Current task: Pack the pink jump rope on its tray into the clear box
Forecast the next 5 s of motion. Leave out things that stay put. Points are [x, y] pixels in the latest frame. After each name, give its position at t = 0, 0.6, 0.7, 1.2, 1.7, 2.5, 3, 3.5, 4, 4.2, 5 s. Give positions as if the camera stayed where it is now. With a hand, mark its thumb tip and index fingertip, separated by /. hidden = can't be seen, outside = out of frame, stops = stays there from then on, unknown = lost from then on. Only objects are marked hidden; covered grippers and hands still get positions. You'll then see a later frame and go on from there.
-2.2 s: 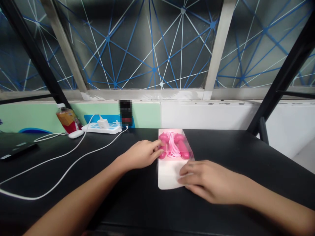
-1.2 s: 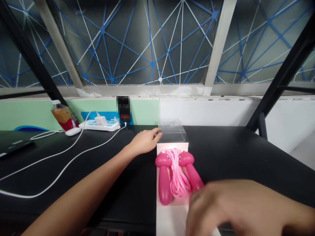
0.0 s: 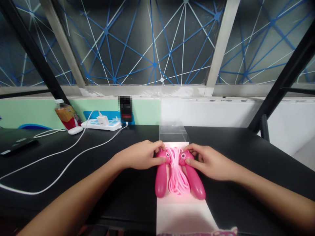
pink jump rope: [178, 172] [178, 172] [177, 172] [177, 169] [178, 168] [176, 157] [172, 169] [176, 162] [176, 158] [178, 158] [175, 147]
white and pink cardboard tray: [181, 193] [181, 193] [181, 192] [180, 187] [180, 185] [179, 171] [175, 188] [179, 178] [179, 173] [179, 183] [176, 160]
clear plastic box: [173, 132] [173, 132] [173, 132] [173, 132] [173, 132] [173, 133] [170, 135] [171, 135] [175, 137] [176, 138] [176, 143]
left hand: [167, 160]/[165, 154] [164, 161]/[167, 155] [164, 161]/[166, 154] [165, 158]/[167, 152] [169, 158]/[166, 150] [161, 139]/[165, 130] [159, 142]/[160, 139] [158, 148]/[164, 143] [162, 151]/[168, 146] [162, 150]/[168, 145] [163, 152]/[168, 150]
right hand: [187, 160]/[184, 156] [189, 162]/[183, 155] [190, 163]/[184, 155] [188, 159]/[183, 151] [186, 162]/[183, 150] [184, 174]/[173, 167] [186, 198]/[170, 187] [184, 181]/[173, 170] [181, 185]/[173, 170] outside/[172, 217] [190, 184]/[179, 175]

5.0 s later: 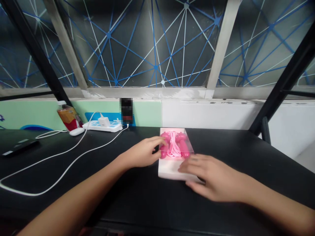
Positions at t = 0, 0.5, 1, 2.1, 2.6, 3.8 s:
white and pink cardboard tray: [175, 159] [175, 152] [174, 150] [173, 150] [173, 150] [173, 153]
left hand: [162, 152]/[168, 149] [165, 171]/[169, 148] [160, 158]/[166, 148] [159, 156]/[163, 151] [160, 156]/[164, 150] [164, 159]/[161, 158]
right hand: [189, 183]/[178, 173] [187, 160]/[182, 145] [193, 158]/[188, 149] [189, 161]/[184, 159] [186, 178]/[184, 162] [190, 161]/[182, 160]

